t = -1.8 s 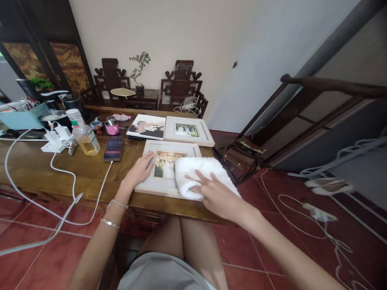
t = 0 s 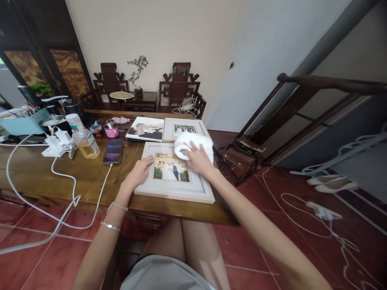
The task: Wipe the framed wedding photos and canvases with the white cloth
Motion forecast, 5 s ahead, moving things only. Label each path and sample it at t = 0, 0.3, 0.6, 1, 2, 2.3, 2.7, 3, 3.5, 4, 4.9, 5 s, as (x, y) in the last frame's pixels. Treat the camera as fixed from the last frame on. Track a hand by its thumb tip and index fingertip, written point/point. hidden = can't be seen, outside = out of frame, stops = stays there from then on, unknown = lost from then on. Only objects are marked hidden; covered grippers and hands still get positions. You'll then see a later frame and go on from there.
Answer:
white fluffy cloth: (194, 147) (195, 168) (192, 187) (193, 144) (192, 145) (187, 158) (180, 190) (191, 138) (190, 188) (192, 145) (175, 145) (167, 152)
left hand: (146, 168)/(157, 160) (146, 167)/(157, 159) (146, 167)/(156, 160) (146, 167)/(157, 160) (146, 167)/(156, 160) (146, 167)/(156, 159) (146, 167)/(156, 160) (147, 166)/(157, 159) (148, 166)/(157, 158) (147, 167)/(157, 159) (153, 160)/(154, 151) (150, 158)/(151, 148)
right hand: (191, 162)/(180, 153) (197, 185)/(181, 178) (202, 208)/(177, 196) (189, 157)/(180, 149) (190, 158)/(179, 150) (192, 172)/(172, 168) (211, 208)/(181, 202) (196, 154)/(178, 151) (204, 208)/(172, 201) (190, 159)/(177, 152) (168, 159)/(158, 152) (166, 166)/(151, 161)

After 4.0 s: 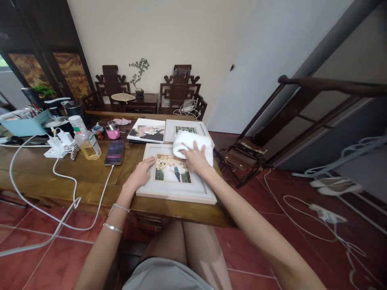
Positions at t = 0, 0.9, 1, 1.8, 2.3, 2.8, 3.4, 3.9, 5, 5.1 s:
white fluffy cloth: (193, 147) (177, 147) (168, 153) (200, 151) (178, 148) (213, 189) (194, 147) (190, 186) (190, 161) (193, 149)
left hand: (149, 168)/(158, 160) (154, 161)/(156, 152) (152, 159)/(153, 149) (155, 166)/(160, 162) (153, 167)/(160, 161) (149, 168)/(158, 160) (149, 168)/(158, 160) (150, 168)/(159, 160) (155, 166)/(159, 161) (155, 166)/(159, 161)
right hand: (192, 161)/(179, 153) (170, 161)/(160, 154) (168, 167)/(153, 162) (198, 163)/(185, 156) (177, 157)/(167, 155) (219, 211)/(194, 201) (190, 160)/(180, 153) (194, 207)/(172, 197) (187, 175)/(173, 167) (186, 162)/(177, 153)

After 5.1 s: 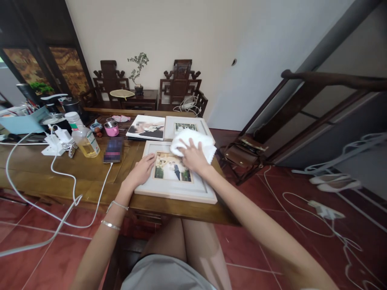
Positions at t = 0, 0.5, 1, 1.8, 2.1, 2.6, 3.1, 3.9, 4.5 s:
white fluffy cloth: (193, 146) (187, 191) (181, 150) (193, 180) (182, 183) (205, 159) (213, 183) (165, 144) (200, 166)
left hand: (154, 164)/(158, 158) (154, 163)/(158, 158) (153, 159)/(156, 151) (154, 163)/(157, 156) (151, 164)/(157, 157) (145, 169)/(157, 158) stops
right hand: (186, 159)/(176, 150) (194, 215)/(167, 209) (172, 164)/(163, 156) (198, 203)/(174, 195) (187, 207)/(165, 200) (208, 175)/(191, 169) (221, 205)/(196, 198) (161, 156)/(153, 152) (200, 182)/(186, 178)

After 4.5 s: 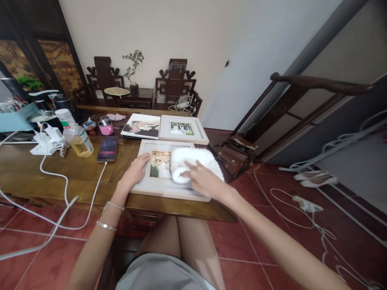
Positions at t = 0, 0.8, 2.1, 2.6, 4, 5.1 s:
white fluffy cloth: (195, 165) (188, 182) (165, 149) (188, 179) (154, 143) (195, 146)
left hand: (141, 166)/(152, 156) (142, 166)/(152, 156) (146, 155)/(146, 144) (145, 162)/(151, 151) (141, 166)/(153, 159) (141, 167)/(153, 159)
right hand: (195, 180)/(181, 177) (187, 196)/(168, 190) (154, 162)/(146, 157) (182, 198)/(166, 189) (152, 153)/(144, 150) (196, 159)/(182, 151)

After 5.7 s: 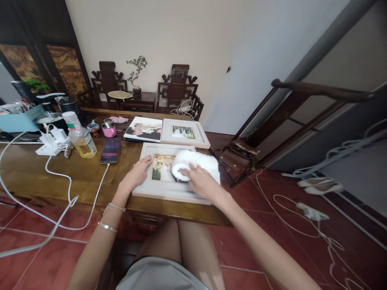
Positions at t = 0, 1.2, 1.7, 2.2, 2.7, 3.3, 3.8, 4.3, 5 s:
white fluffy cloth: (196, 167) (185, 153) (180, 165) (177, 181) (169, 157) (215, 190) (182, 193) (197, 154) hidden
left hand: (143, 170)/(155, 160) (144, 169)/(155, 160) (144, 170)/(156, 160) (146, 166)/(154, 158) (148, 159)/(149, 148) (146, 167)/(154, 157) (144, 168)/(156, 160) stops
right hand: (196, 180)/(180, 171) (181, 167)/(169, 160) (180, 180)/(164, 172) (181, 194)/(160, 193) (164, 171)/(152, 163) (221, 215)/(194, 202) (182, 218)/(161, 210) (199, 167)/(184, 161) unknown

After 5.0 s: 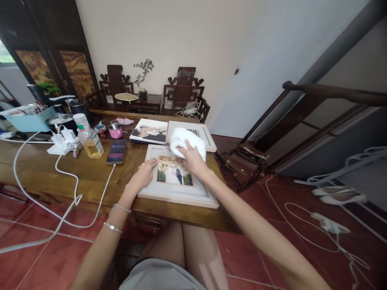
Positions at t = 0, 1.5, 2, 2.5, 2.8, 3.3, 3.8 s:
white fluffy cloth: hidden (199, 174) (193, 153) (187, 183) (177, 154) (204, 190) (207, 189)
left hand: (150, 171)/(160, 162) (150, 169)/(158, 161) (149, 170)/(159, 162) (153, 165)/(159, 158) (155, 162)/(157, 152) (158, 167)/(159, 161) (151, 167)/(144, 158)

